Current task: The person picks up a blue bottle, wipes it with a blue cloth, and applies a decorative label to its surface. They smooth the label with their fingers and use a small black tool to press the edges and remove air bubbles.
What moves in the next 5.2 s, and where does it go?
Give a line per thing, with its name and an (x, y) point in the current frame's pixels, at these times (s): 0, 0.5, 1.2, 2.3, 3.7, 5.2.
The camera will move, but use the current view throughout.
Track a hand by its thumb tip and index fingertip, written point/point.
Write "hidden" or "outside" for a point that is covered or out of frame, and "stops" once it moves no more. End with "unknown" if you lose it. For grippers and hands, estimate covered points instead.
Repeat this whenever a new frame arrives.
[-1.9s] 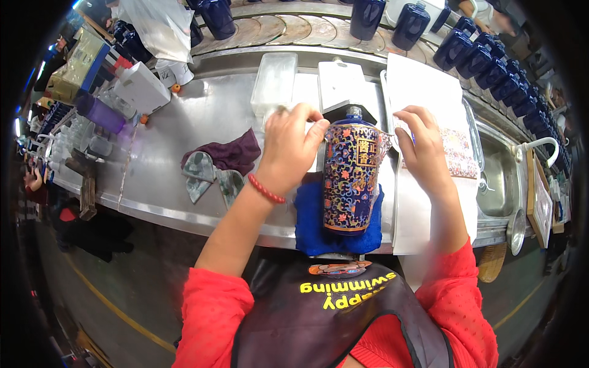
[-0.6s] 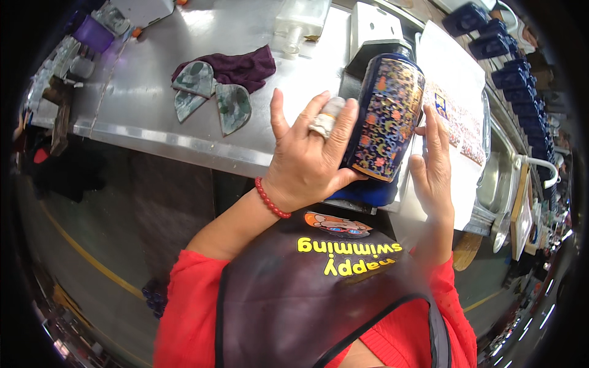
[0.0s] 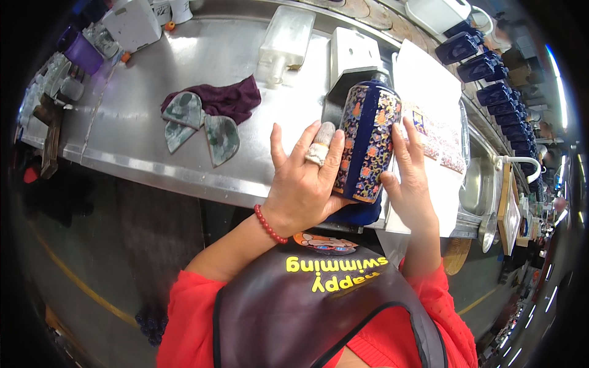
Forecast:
left hand: (355, 202)/(337, 132) (372, 200)/(370, 139) (364, 199)/(368, 148) (360, 209)/(338, 136) (356, 200)/(348, 170) (350, 211)/(357, 199)
right hand: (375, 173)/(391, 128) (376, 156)/(387, 112) (374, 147)/(376, 103) (382, 143)/(391, 99) (380, 161)/(392, 115) (401, 199)/(416, 187)

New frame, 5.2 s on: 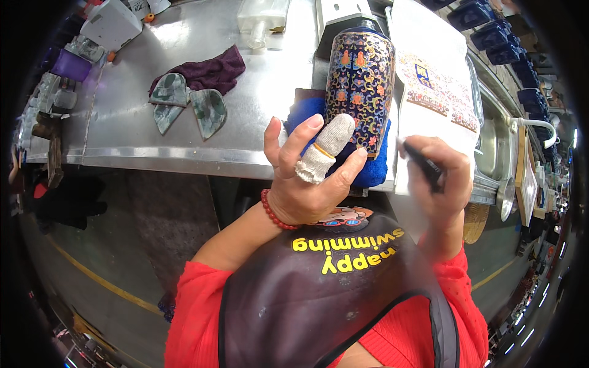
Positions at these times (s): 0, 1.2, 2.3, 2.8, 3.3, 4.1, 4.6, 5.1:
small black scraper tool: (422, 166) (382, 165) (390, 161) (389, 161) (388, 162) (385, 167) (379, 165) (379, 165)
left hand: (348, 172)/(356, 157) (357, 192)/(349, 159) (341, 163)/(353, 157) (340, 164)/(350, 158) (342, 165)/(352, 155) (342, 151)/(339, 129) (339, 147)/(335, 127) (341, 143)/(336, 126)
right hand: (406, 156)/(420, 139) (385, 185)/(382, 171) (395, 174)/(395, 166) (395, 173)/(395, 164) (395, 174)/(393, 165) (382, 161)/(384, 147) (374, 159)/(376, 144) (373, 160)/(376, 145)

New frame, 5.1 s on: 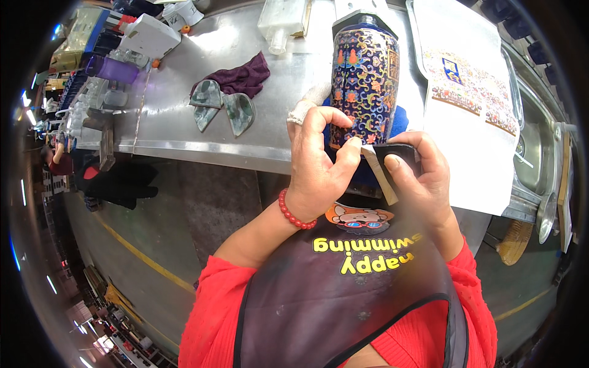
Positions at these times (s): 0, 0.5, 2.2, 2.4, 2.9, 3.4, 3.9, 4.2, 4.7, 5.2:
small black scraper tool: (393, 166) (400, 166) (438, 158) (436, 154) hidden hidden hidden hidden hidden hidden
left hand: (351, 141)/(344, 125) (342, 147)/(337, 138) (356, 150)/(340, 127) (357, 148)/(339, 118) (351, 145)/(339, 111) (367, 150)/(361, 98) (373, 154)/(367, 98) (370, 154)/(363, 98) (371, 146)/(368, 95) (374, 118)/(362, 65)
right hand: (386, 160)/(390, 144) (393, 158)/(395, 144) (436, 149)/(440, 131) (436, 148)/(434, 125) (408, 154)/(395, 117) (393, 123)/(396, 71) (388, 105)/(391, 55) (385, 105)/(387, 57) (386, 91)/(383, 44) (386, 89)/(385, 43)

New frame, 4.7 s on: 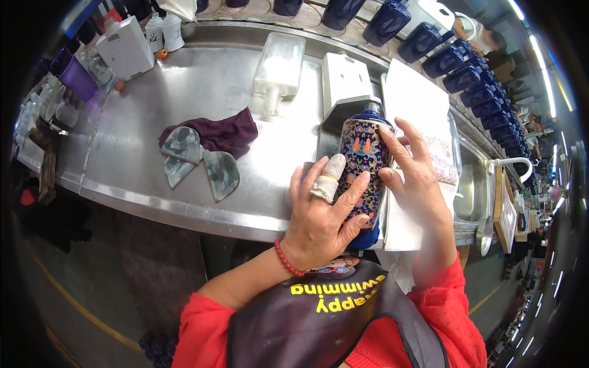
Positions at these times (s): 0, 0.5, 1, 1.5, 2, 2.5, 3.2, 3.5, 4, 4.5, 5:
left hand: (365, 217)/(368, 175) (371, 195)/(368, 149) (370, 185)/(362, 139) (361, 196)/(352, 147) (361, 216)/(346, 160) (351, 231)/(333, 171) (348, 220)/(334, 169) (347, 220)/(334, 170) (347, 220)/(333, 171) stops
right hand: (376, 170)/(382, 130) (377, 168)/(383, 129) (378, 167)/(382, 128) (378, 176)/(379, 136) (376, 179)/(378, 138) (369, 210)/(382, 160) (361, 219)/(385, 162) (362, 217)/(383, 164) (359, 219)/(383, 164) (367, 213)/(385, 164) (390, 197)/(402, 157)

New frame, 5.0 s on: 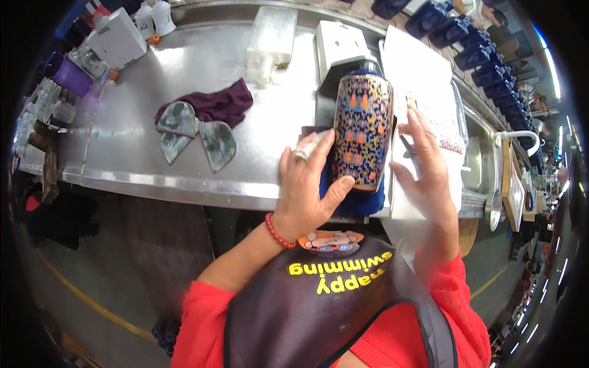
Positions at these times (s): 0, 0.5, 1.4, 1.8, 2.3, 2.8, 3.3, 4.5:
small black scraper tool: (409, 148) (353, 99) (410, 135) (404, 150) (404, 150) (404, 150) (405, 150) hidden
left hand: (352, 183)/(327, 134) (353, 183)/(327, 133) (358, 203)/(355, 164) (358, 196)/(356, 159) (353, 192)/(350, 155) (359, 193)/(353, 157) (358, 194)/(355, 157) (350, 202)/(348, 171)
right hand: (393, 159)/(403, 115) (358, 91)/(358, 77) (402, 124)/(399, 111) (399, 142)/(397, 131) (398, 140)/(397, 132) (398, 140)/(397, 133) (398, 142)/(398, 133) (385, 172)/(362, 151)

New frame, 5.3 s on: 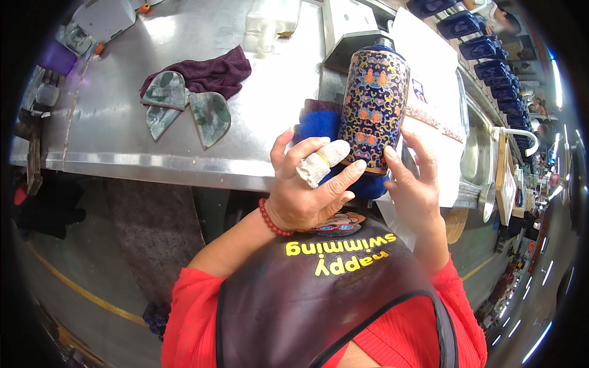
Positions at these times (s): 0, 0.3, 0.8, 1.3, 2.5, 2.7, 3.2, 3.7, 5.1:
left hand: (350, 194)/(355, 164) (348, 194)/(350, 159) (357, 210)/(358, 166) (388, 173)/(374, 100) (393, 112)/(370, 53) (394, 109)/(368, 51) (391, 99)/(370, 47) (368, 83)/(370, 53) (378, 90)/(372, 53)
right hand: (385, 180)/(383, 152) (382, 184)/(380, 157) (381, 186)/(378, 158) (386, 168)/(395, 129) (380, 173)/(391, 131) (382, 172)/(392, 131) (388, 171)/(398, 129) (409, 106)/(400, 61) (402, 97)/(393, 58)

